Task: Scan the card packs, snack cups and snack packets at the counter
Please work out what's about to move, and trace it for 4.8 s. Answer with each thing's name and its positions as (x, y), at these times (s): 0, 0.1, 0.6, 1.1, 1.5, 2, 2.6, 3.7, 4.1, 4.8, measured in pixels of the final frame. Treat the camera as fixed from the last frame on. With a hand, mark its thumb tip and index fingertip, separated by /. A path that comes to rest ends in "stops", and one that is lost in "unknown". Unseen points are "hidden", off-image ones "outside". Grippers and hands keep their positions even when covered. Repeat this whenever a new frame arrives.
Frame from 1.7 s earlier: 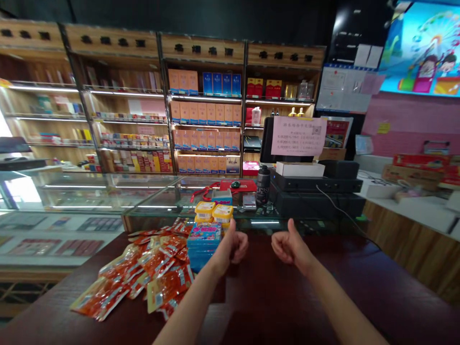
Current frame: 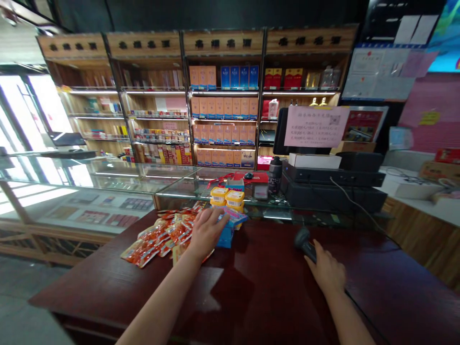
black handheld barcode scanner: (308, 247) (308, 242) (321, 236) (297, 256) (299, 255) (304, 241) (322, 243) (308, 256) (306, 252) (298, 244)
blue and pink card pack: (231, 216) (246, 220) (258, 225) (258, 227) (259, 228) (266, 237) (278, 236) (289, 228) stops
blue and pink card pack: hidden (219, 212) (219, 212) (219, 212) (219, 212) (219, 212) (219, 212) (221, 217) (244, 221) (257, 225)
left hand: (225, 222)/(231, 217) (237, 225)/(243, 220) (264, 235)/(257, 228) (263, 236)/(254, 228) (263, 236)/(255, 228) (267, 246)/(271, 239) (271, 243)/(270, 237) (230, 231)/(227, 218) (238, 226)/(240, 220) (258, 230)/(251, 227)
right hand: (310, 254)/(315, 241) (308, 249)/(314, 238) (310, 245)/(314, 238) (291, 266)/(292, 263) (292, 267)/(294, 266) (308, 250)/(311, 239) (318, 254)/(322, 243) (312, 261)/(312, 254) (311, 260)/(312, 251) (298, 251)/(298, 250)

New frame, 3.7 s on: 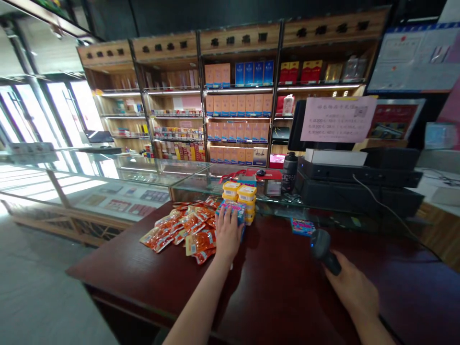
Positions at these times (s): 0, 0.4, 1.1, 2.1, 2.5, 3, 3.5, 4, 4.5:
black handheld barcode scanner: (326, 254) (325, 251) (322, 246) (322, 249) (332, 246) (339, 246) (339, 245) (335, 250) (333, 251)
blue and pink card pack: (232, 209) (255, 214) (269, 220) (274, 221) (297, 218) (300, 220) (302, 219) stops
blue and pink card pack: hidden (231, 207) (231, 207) (231, 207) (231, 207) (231, 207) (231, 207) (231, 207) (241, 216)
left hand: (241, 223)/(238, 211) (250, 218)/(252, 212) (270, 225)/(262, 222) (274, 227)/(270, 222) (293, 230)/(294, 228) (296, 230)/(291, 220) (298, 226)/(296, 220) (264, 224)/(265, 213) (238, 227)/(246, 216)
right hand: (328, 261)/(329, 254) (327, 259)/(329, 250) (314, 248)/(313, 248) (323, 256)/(327, 246) (333, 254)/(338, 244) (337, 252)/(344, 244) (338, 252)/(346, 245) (334, 258)/(340, 251) (330, 258)/(338, 251)

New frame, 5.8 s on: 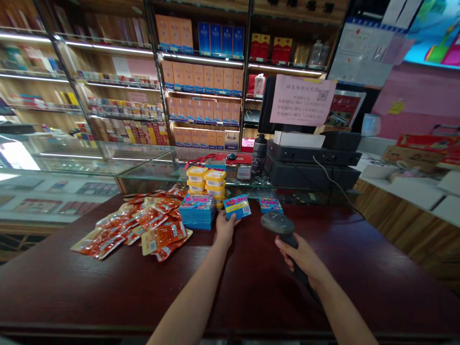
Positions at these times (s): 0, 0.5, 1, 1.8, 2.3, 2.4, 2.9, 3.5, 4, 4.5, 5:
black handheld barcode scanner: (285, 235) (286, 234) (290, 231) (290, 231) (291, 234) (291, 235) (292, 236) (292, 234) (280, 239) (283, 243) (275, 242)
blue and pink card pack: (237, 207) (240, 210) (267, 198) (269, 198) (271, 201) stops
blue and pink card pack: (197, 201) (197, 201) (197, 201) (197, 201) (197, 201) (197, 201) (204, 205) (241, 212) (234, 211) stops
left hand: (236, 212)/(232, 211) (242, 214)/(235, 211) (262, 208)/(268, 202) (261, 207)/(262, 203) (248, 212)/(252, 209) (237, 215)/(241, 207) (207, 219)/(214, 208) (234, 219)/(231, 218) (232, 218)/(225, 219) stops
right hand: (276, 239)/(279, 242) (289, 241)/(289, 232) (293, 239)/(294, 228) (294, 238)/(295, 228) (294, 241)/(294, 233) (294, 242)/(295, 234) (293, 243)/(297, 235) (293, 242)/(296, 233) (273, 245)/(276, 245) (273, 247)/(277, 251) (280, 249)/(277, 235)

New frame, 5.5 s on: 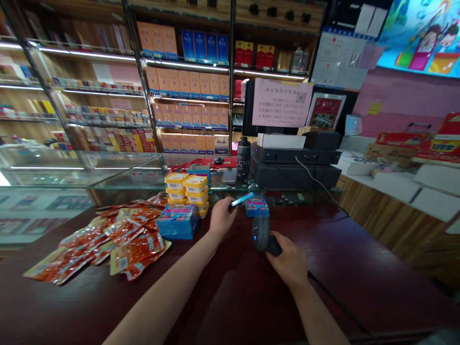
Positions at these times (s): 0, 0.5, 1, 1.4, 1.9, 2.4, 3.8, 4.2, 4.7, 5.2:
black handheld barcode scanner: (266, 240) (266, 237) (266, 237) (267, 241) (268, 244) (268, 244) (257, 241) (260, 247) (260, 243) (259, 243)
blue and pink card pack: (243, 199) (254, 203) (257, 200) (257, 203) (257, 203) (257, 203) (257, 203) (257, 203) (257, 203) hidden
blue and pink card pack: (178, 213) (178, 213) (178, 213) (178, 213) (177, 218) (210, 217) (216, 215) (219, 217) (248, 196) (254, 200)
left hand: (236, 209)/(236, 206) (251, 212)/(249, 202) (252, 209)/(251, 206) (234, 219)/(238, 213) (193, 230)/(194, 213) (207, 226)/(206, 220) (215, 221)/(210, 219) (224, 226)/(215, 220) (244, 204)/(248, 200) (248, 208)/(246, 205)
right hand: (271, 248)/(271, 233) (272, 246)/(270, 232) (272, 246)/(271, 231) (272, 249)/(272, 236) (272, 252)/(272, 239) (271, 252)/(272, 238) (253, 252)/(258, 240) (264, 255)/(263, 242) (266, 252)/(263, 239) (267, 252)/(263, 238)

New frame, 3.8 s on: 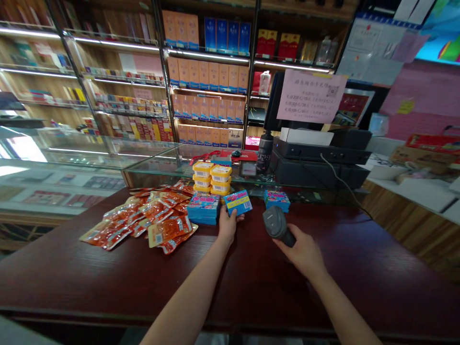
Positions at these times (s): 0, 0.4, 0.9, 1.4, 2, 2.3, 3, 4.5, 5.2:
black handheld barcode scanner: (280, 230) (282, 236) (283, 233) (282, 232) (283, 234) (282, 238) stops
blue and pink card pack: (238, 203) (243, 204) (271, 187) (274, 193) stops
blue and pink card pack: (204, 201) (204, 201) (204, 201) (204, 201) (204, 201) (204, 201) (233, 205) (236, 205) (269, 188)
left hand: (238, 208)/(232, 206) (248, 213)/(238, 208) (266, 195)/(270, 191) (269, 200)/(266, 196) (266, 200)/(267, 198) (238, 208)/(241, 201) (230, 214)/(235, 204) (236, 211)/(231, 208) (259, 194)/(262, 191)
right hand: (277, 239)/(281, 230) (287, 244)/(285, 232) (288, 241)/(285, 229) (289, 242)/(286, 228) (289, 243)/(286, 230) stops

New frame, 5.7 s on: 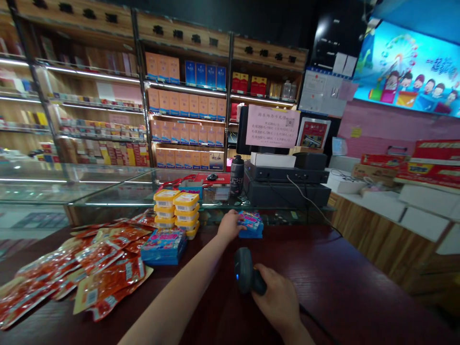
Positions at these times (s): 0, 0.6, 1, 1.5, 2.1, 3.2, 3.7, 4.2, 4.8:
blue and pink card pack: (164, 240) (164, 240) (164, 240) (186, 247) (200, 241) (200, 241) (205, 238) (250, 215) (252, 216)
left hand: (244, 228)/(245, 221) (241, 226)/(243, 223) (201, 250)/(206, 243) (180, 259)/(195, 243) (200, 250)/(195, 249) (198, 251)/(195, 248) (208, 248)/(202, 243) (247, 223)/(249, 225) (247, 224)/(244, 219)
right hand: (261, 285)/(252, 271) (260, 285)/(253, 270) (260, 289)/(255, 274) (259, 290)/(256, 277) (256, 288)/(254, 273) (239, 287)/(245, 272) (256, 284)/(252, 268) stops

